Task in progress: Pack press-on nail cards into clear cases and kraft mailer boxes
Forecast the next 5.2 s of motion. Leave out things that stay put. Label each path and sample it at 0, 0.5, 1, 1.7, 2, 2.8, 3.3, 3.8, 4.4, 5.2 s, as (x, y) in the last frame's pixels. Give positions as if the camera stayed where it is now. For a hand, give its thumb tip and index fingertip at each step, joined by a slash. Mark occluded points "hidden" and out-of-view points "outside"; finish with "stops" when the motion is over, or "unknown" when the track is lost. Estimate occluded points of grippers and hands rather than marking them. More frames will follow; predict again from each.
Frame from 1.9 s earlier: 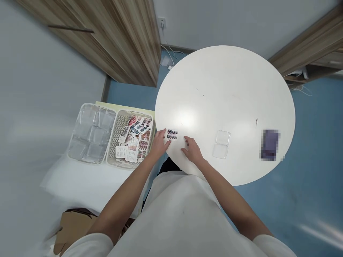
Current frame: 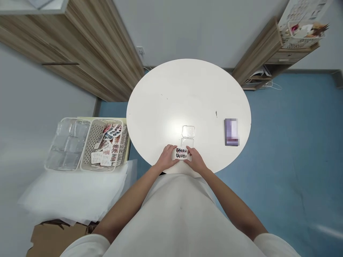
white card of dark press-on nails: (182, 153) (187, 145) (187, 144) (186, 147) (178, 153) (162, 168) (160, 168) (163, 170) (170, 168) (189, 164)
clear hinged plastic case: (188, 138) (188, 138) (188, 138) (186, 141) (178, 146) (162, 160) (160, 161) (164, 167) (170, 167) (189, 163)
left hand: (178, 159)/(178, 147) (184, 152)/(184, 140) (183, 151)/(184, 139) (185, 149)/(180, 143) (179, 151)/(177, 149) (158, 172)/(160, 165) (151, 172)/(159, 163) (155, 170)/(163, 163) (161, 171)/(168, 164) (185, 172)/(187, 164)
right hand: (185, 160)/(186, 146) (190, 152)/(191, 140) (190, 151)/(191, 140) (190, 151)/(191, 141) (184, 157)/(185, 146) (167, 175)/(174, 160) (167, 170)/(170, 154) (174, 169)/(173, 158) (181, 173)/(181, 160) (200, 169)/(197, 158)

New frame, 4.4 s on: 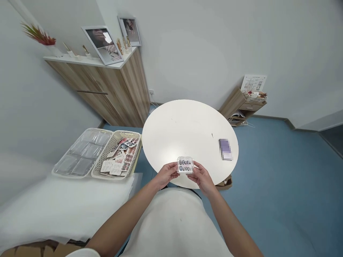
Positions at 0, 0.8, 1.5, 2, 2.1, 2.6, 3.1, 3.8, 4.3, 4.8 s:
white card of dark press-on nails: (185, 166) (199, 164) (193, 166) (177, 159) (170, 158) (151, 148) (151, 146) stops
clear hinged plastic case: (185, 165) (199, 163) (193, 165) (176, 159) (170, 158) (151, 148) stops
left hand: (179, 167)/(182, 165) (197, 167)/(197, 166) (189, 171)/(185, 165) (175, 166)/(171, 160) (168, 165)/(164, 160) (149, 154)/(148, 149) (149, 153)/(147, 148) (151, 162)/(148, 156) (151, 183)/(151, 181) (100, 229)/(103, 224)
right hand: (195, 168)/(192, 162) (207, 166)/(204, 161) (200, 170)/(200, 161) (182, 162)/(182, 156) (175, 162)/(176, 154) (151, 153)/(153, 147) (155, 151)/(158, 146) (162, 158)/(163, 153) (169, 171)/(166, 170) (130, 200)/(129, 198)

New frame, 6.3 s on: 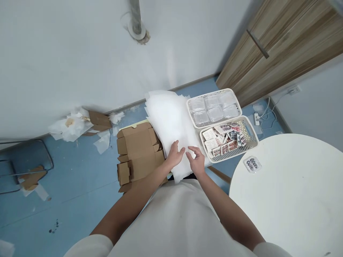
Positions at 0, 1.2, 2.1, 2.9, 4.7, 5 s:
white card of dark press-on nails: (252, 165) (252, 165) (252, 165) (252, 165) (249, 165) (262, 190)
clear hinged plastic case: (252, 165) (252, 165) (252, 165) (252, 165) (250, 165) (263, 189)
white foam wrapping sheet: (174, 136) (231, 202) (279, 235) (272, 224) stops
left hand: (183, 148)/(178, 140) (216, 190)/(205, 167) (274, 233)/(278, 222) (252, 224)/(263, 218) (245, 168)/(245, 161) (253, 187)/(257, 181)
right hand: (187, 153)/(188, 148) (249, 227)/(248, 214) (272, 249)/(275, 238) (259, 235)/(270, 228) unknown

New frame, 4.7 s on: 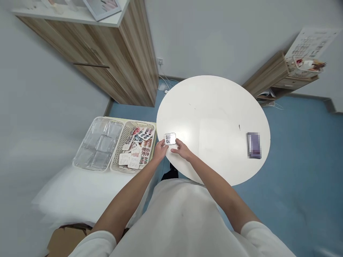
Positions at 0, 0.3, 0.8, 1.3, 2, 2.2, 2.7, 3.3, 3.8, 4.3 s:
white card of dark press-on nails: (170, 139) (188, 145) (219, 164) (220, 168) (216, 167) (216, 169) (218, 171) hidden hidden hidden
clear hinged plastic case: (170, 138) (188, 144) (219, 164) (220, 167) (216, 166) (216, 169) (218, 171) (219, 161) (219, 157) (217, 161)
white foam wrapping sheet: (215, 150) (215, 150) (215, 150) (215, 150) (214, 148) (215, 148) (214, 148) (214, 144) (213, 143) (211, 146)
left hand: (168, 146)/(166, 139) (182, 150)/(182, 142) (208, 170)/(209, 160) (209, 174)/(209, 163) (212, 175)/(216, 165) (211, 172)/(216, 166) (214, 174)/(215, 170) (214, 158)/(212, 159) (214, 166)/(216, 154) (212, 167)/(213, 157)

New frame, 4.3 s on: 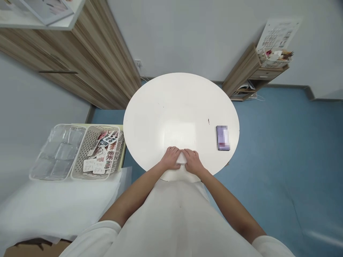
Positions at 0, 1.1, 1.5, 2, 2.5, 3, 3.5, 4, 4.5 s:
clear hinged plastic case: (181, 158) (176, 156) (176, 156) (180, 156) (179, 161) (175, 161) stops
white foam wrapping sheet: (180, 143) (176, 147) (176, 149) (177, 148) (176, 152) (173, 152) (173, 151) (174, 150) (176, 151)
left hand: (180, 165)/(182, 154) (167, 160)/(167, 158) (164, 157)/(162, 153) (169, 162)/(178, 155) (170, 165)/(177, 159) (171, 172)/(175, 162) (170, 175)/(175, 165) (165, 160)/(159, 157) (171, 161)/(168, 163)
right hand: (189, 163)/(182, 150) (181, 159)/(181, 154) (186, 152)/(185, 149) (187, 155)/(193, 146) (186, 162)/(188, 160) (177, 163)/(176, 160) (177, 165)/(178, 154) (176, 167)/(176, 154) (176, 167)/(175, 155)

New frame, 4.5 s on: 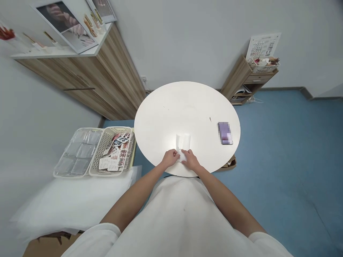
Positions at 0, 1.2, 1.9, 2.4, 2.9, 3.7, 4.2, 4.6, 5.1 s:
clear hinged plastic case: (182, 156) (183, 155) (183, 154) (183, 154) (182, 154) (154, 142) (146, 136) stops
white foam wrapping sheet: (183, 148) (183, 148) (183, 153) (183, 154) (182, 154) (154, 142) (146, 136) stops
left hand: (179, 155)/(176, 157) (182, 161)/(185, 153) (180, 155)/(183, 157) (179, 157)/(177, 155) (177, 160)/(173, 157) (150, 151)/(149, 146) (145, 147)/(141, 140) (145, 149)/(141, 140) (150, 167)/(152, 161)
right hand: (183, 162)/(182, 151) (183, 165)/(183, 151) (186, 162)/(186, 162) (188, 151)/(188, 146) (187, 162)/(187, 154) (155, 149)/(157, 141) (146, 144)/(150, 136) (147, 148)/(152, 136) (167, 160)/(165, 152)

